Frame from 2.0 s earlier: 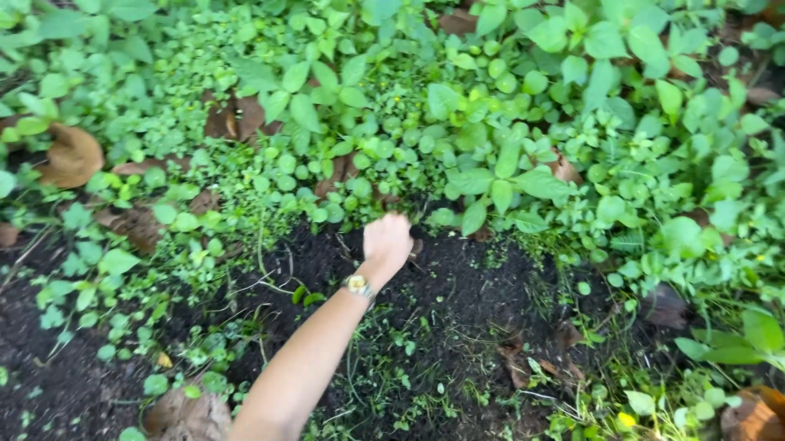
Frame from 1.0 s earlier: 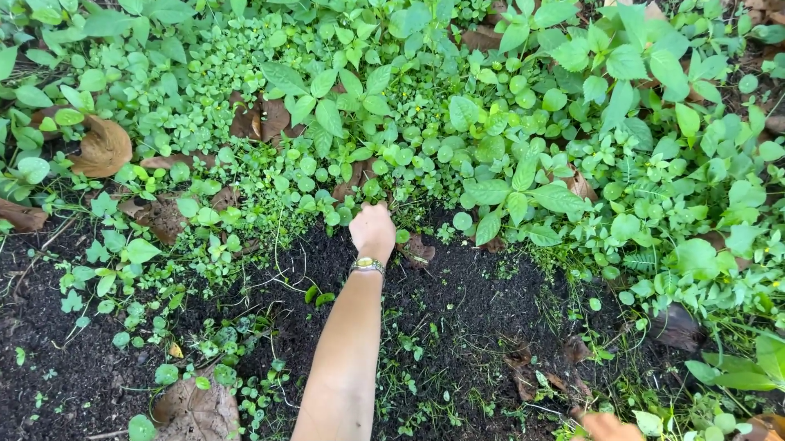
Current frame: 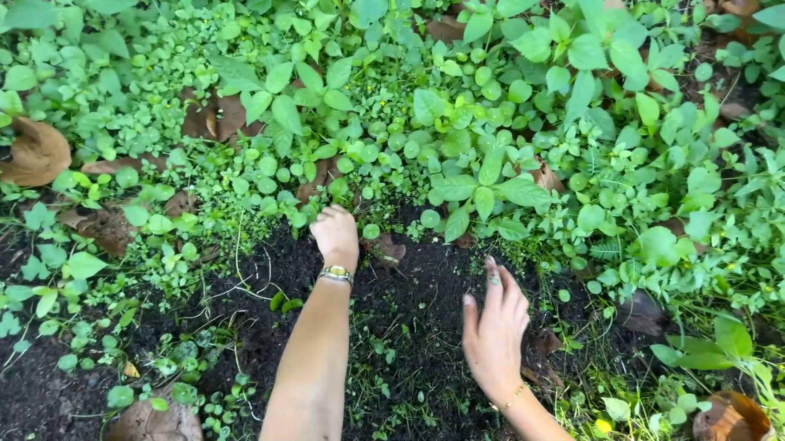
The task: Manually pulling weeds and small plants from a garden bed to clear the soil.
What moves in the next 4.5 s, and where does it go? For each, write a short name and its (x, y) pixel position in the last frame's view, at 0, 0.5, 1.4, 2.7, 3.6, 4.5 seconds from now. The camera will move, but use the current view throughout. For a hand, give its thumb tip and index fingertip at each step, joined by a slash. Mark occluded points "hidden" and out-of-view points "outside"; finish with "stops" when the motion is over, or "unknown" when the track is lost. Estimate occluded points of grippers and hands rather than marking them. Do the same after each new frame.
small tuft of weeds with roots: hidden hidden (305, 201) (305, 214) (396, 164) (473, 111)
left hand: (345, 232)/(328, 210) (347, 224)/(339, 229) (307, 220)/(301, 233) (292, 235)/(293, 248) (404, 163)/(397, 178) (469, 110)/(471, 123)
right hand: (467, 296)/(491, 263) (355, 307)/(319, 287) (481, 315)/(485, 285) (456, 297)/(455, 271) (651, 215)/(591, 202) outside/(762, 186)

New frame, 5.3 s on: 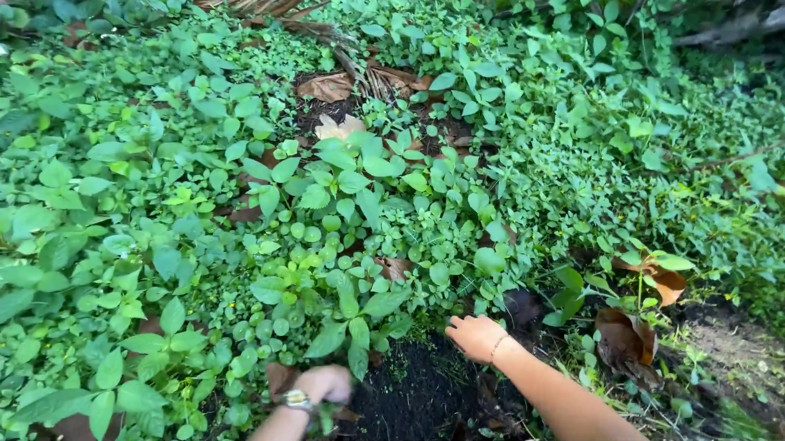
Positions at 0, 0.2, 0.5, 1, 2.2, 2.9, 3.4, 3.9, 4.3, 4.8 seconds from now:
broad-leaved weed plant: (355, 318) (355, 318) (339, 299) (312, 309) (146, 412) outside (141, 434) (294, 317) (612, 315) (660, 397)
clump of small weeds with soil: hidden hidden (424, 311) (437, 317) (374, 317) (384, 361) (411, 344) (435, 343) (666, 336) hidden
left hand: (333, 399)/(339, 382) (358, 366)/(365, 371) (332, 338)/(342, 328) (336, 347)/(332, 355) (200, 436)/(214, 417) outside (201, 430)/(208, 415) (337, 333)/(329, 333) (641, 369)/(647, 379) (654, 439)/(644, 414)
right hand: (459, 344)/(450, 335) (448, 345)/(424, 332) (434, 339)/(401, 322) (448, 337)/(448, 326) (391, 346)/(376, 331) (410, 381)/(397, 370) (429, 339)/(419, 316) (465, 350)/(457, 340) (707, 354)/(700, 353) outside

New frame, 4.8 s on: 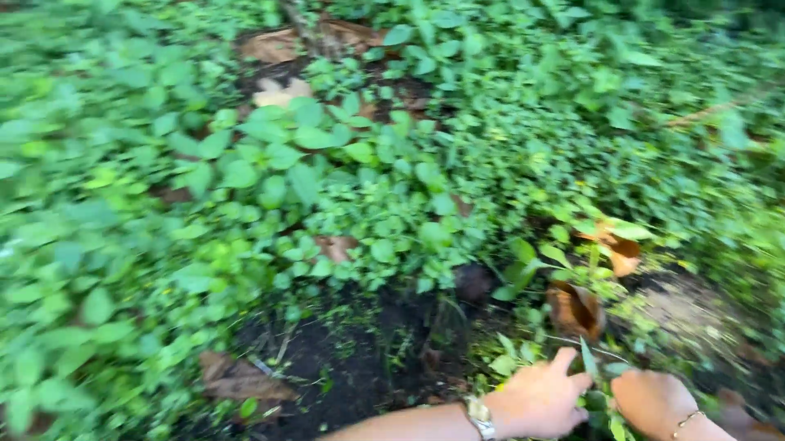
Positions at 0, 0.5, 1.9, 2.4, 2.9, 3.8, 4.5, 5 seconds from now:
bunch of round-leaved weeds and grass: hidden (204, 356) (186, 393) (225, 425) (211, 372) (178, 360) (203, 402) outside
left hand: (583, 417)/(579, 389) (211, 394)/(228, 374) (204, 423)/(197, 416) outside (244, 393)/(236, 374) (209, 384)/(192, 357) (221, 430)/(223, 408) outside/(179, 437)
right hand: (616, 411)/(628, 405) (377, 306)/(380, 299) (478, 307)/(476, 310) (441, 320)/(430, 312) (450, 325)/(438, 316) (449, 350)/(444, 334) (410, 338)/(414, 329) (421, 337)/(414, 333)

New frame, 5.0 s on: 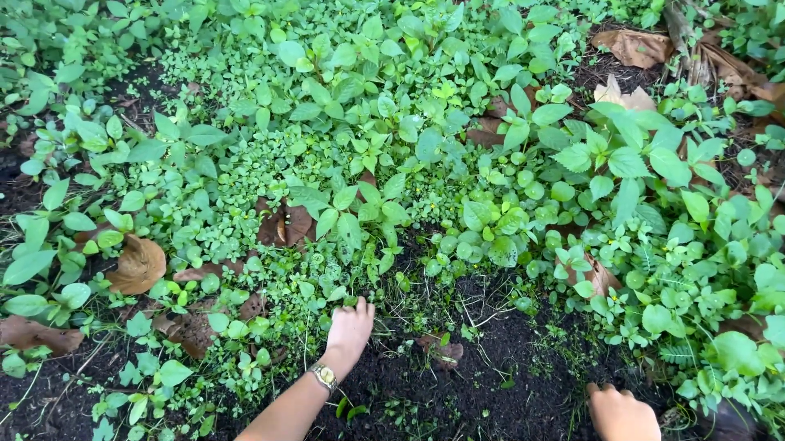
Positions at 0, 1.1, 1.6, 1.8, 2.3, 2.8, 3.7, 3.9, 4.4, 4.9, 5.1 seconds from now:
bunch of round-leaved weeds and grass: (351, 300) (322, 298) (352, 312) (315, 274) (352, 335) (309, 300) (499, 374) (450, 243) (440, 277) (438, 271) (425, 253)
left hand: (350, 333)/(366, 305) (334, 332)/(340, 310) (347, 344)/(365, 318) (318, 306)/(336, 276) (339, 361)/(349, 343) (313, 324)/(309, 333) (489, 381)/(496, 363) (449, 280)/(458, 252) (443, 311)/(436, 319) (427, 289)/(440, 269) (421, 276)/(429, 249)
right hand: (604, 408)/(592, 396) (582, 408)/(584, 398) (585, 416)/(583, 401) (580, 409)/(581, 395) (595, 414)/(590, 402) (588, 409)/(590, 396) outside outside outside (603, 429)/(606, 420) outside

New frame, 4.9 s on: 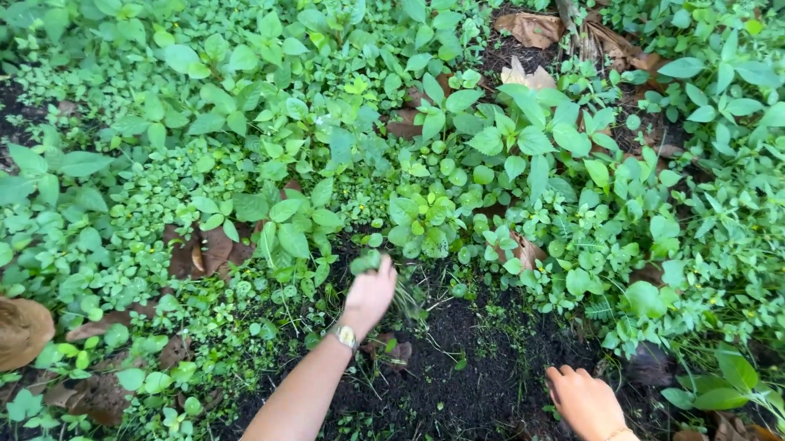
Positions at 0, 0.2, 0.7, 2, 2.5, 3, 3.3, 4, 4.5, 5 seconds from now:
bunch of round-leaved weeds and grass: (380, 269) (366, 253) (377, 286) hidden hidden hidden hidden hidden hidden hidden
left hand: (372, 290)/(381, 267) (365, 277)/(370, 248) (365, 281)/(363, 281) unknown
right hand: (553, 389)/(555, 380) (574, 406)/(576, 398) (513, 336)/(506, 322) unknown

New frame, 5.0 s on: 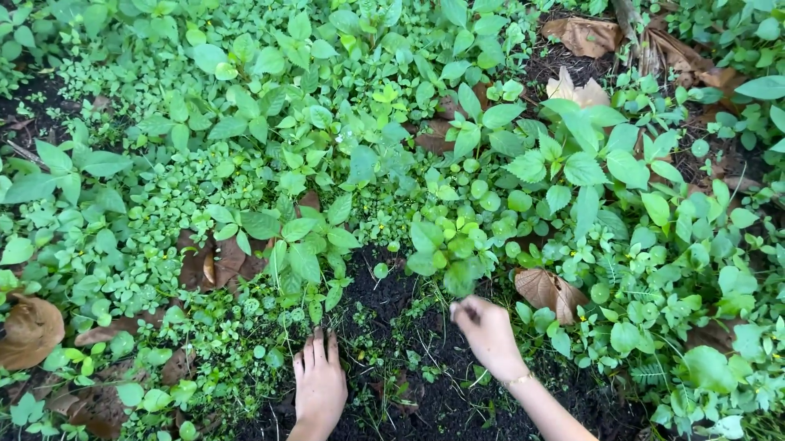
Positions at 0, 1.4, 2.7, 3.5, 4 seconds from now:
bunch of light green leafy weeds: (460, 251) (439, 266) (533, 334) (501, 281) (534, 341)
left hand: (337, 367)/(330, 331) (336, 366)/(330, 331) (344, 366)/(335, 334) (385, 374)/(391, 338) (424, 319)/(423, 307)
right hand: (455, 311)/(452, 321) (453, 304)/(444, 271) (545, 360)/(531, 343) (504, 312)/(492, 296) (517, 362)/(545, 361)

